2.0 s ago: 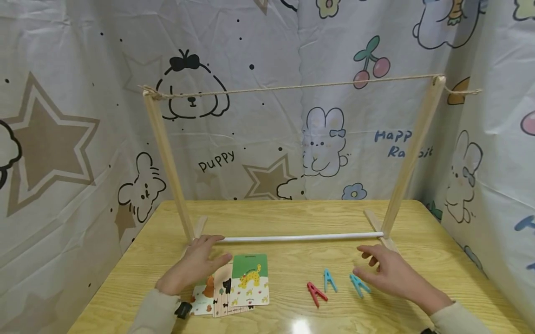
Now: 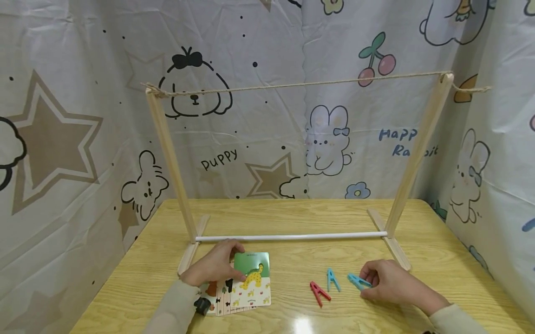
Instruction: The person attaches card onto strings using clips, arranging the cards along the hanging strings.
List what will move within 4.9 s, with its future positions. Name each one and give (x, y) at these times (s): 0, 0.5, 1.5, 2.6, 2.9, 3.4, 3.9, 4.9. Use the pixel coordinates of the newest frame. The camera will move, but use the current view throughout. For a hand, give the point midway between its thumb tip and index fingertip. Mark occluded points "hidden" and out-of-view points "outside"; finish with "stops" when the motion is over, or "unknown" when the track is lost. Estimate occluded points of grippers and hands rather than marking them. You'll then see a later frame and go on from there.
green card with yellow leopard: (252, 279) (251, 277) (251, 264) (245, 230) (242, 219) (237, 202) (231, 187) (226, 165)
blue clothespin: (358, 281) (358, 273) (345, 253) (324, 208) (316, 193) (303, 175) (294, 161) (274, 111)
left hand: (247, 262) (247, 257) (246, 248) (235, 224) (233, 212) (228, 193) (221, 178) (217, 156)
right hand: (357, 285) (358, 277) (344, 253) (325, 208) (317, 192) (307, 173) (299, 159) (276, 108)

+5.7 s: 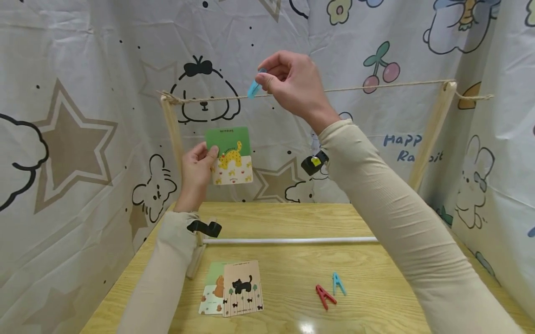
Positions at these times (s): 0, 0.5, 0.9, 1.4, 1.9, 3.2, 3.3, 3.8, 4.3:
green card with yellow leopard: (230, 156) (230, 151) (231, 149) (230, 145) (232, 140) (233, 138) (233, 138) (238, 131) (238, 131)
blue clothespin: (255, 87) (249, 83) (238, 87) (235, 92) (233, 100) (232, 102) (232, 102) (230, 95) (230, 95)
left hand: (220, 147) (220, 141) (220, 139) (221, 134) (222, 130) (223, 130) (224, 131) (228, 144) (231, 175)
right hand: (258, 79) (252, 74) (242, 77) (238, 82) (233, 89) (231, 94) (231, 94) (243, 92) (300, 158)

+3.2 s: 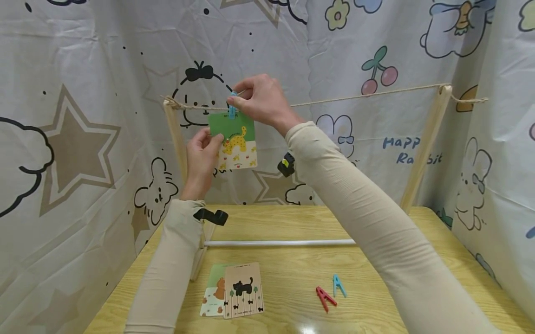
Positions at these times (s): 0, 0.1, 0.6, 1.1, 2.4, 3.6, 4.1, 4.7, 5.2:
left hand: (223, 134) (224, 134) (229, 147) (232, 178) (247, 242) (240, 260) (241, 265) stops
right hand: (231, 98) (232, 98) (243, 97) (299, 161) (337, 254) (337, 280) stops

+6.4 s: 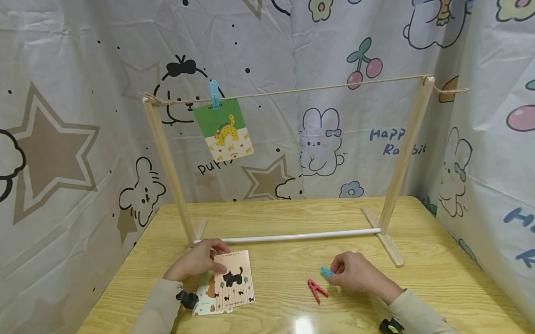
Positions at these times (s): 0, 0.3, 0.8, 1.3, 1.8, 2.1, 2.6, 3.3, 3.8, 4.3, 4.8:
peach card with black cat: (234, 279) (234, 277) (234, 272) (235, 269) (236, 266) (236, 265) (236, 265) (237, 263) (238, 258) (239, 257) (241, 251)
blue clothespin: (327, 273) (327, 271) (327, 268) (326, 265) (326, 261) (325, 259) (324, 257) (322, 253) stops
left hand: (230, 258) (230, 255) (231, 250) (232, 247) (232, 247) (232, 247) (230, 247) (226, 246) (229, 245) (230, 243) (232, 239)
right hand: (328, 274) (328, 273) (329, 271) (328, 268) (327, 262) (326, 259) (325, 255) (322, 250) stops

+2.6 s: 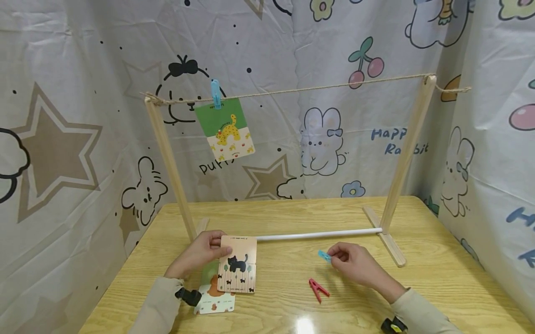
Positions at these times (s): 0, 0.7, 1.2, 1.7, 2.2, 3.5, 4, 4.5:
peach card with black cat: (237, 264) (238, 262) (240, 258) (241, 256) (243, 250) (252, 238) (252, 232) (252, 227)
blue clothespin: (325, 256) (323, 252) (323, 251) (324, 250) (324, 249) (324, 243) (323, 240) (322, 236)
left hand: (232, 246) (228, 246) (230, 244) (231, 243) (234, 238) (237, 227) (239, 222) (241, 218)
right hand: (326, 255) (323, 250) (324, 250) (325, 249) (326, 248) (326, 242) (325, 239) (325, 235)

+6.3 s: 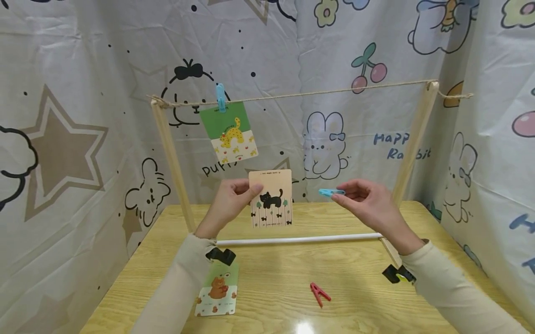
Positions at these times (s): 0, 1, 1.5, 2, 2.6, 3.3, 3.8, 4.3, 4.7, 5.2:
peach card with black cat: (271, 199) (282, 177) (284, 167) (287, 159) (287, 147) (285, 138) (284, 137) stops
blue clothespin: (331, 193) (330, 159) (323, 141) (313, 120) (302, 97) (294, 85) (288, 87) (283, 94) (283, 100) (281, 100)
left hand: (255, 193) (269, 173) (271, 163) (272, 154) (273, 143) (272, 132) (270, 128) stops
right hand: (333, 194) (337, 156) (331, 135) (321, 115) (310, 90) (300, 76) (289, 74) (281, 83) (278, 91) (274, 88)

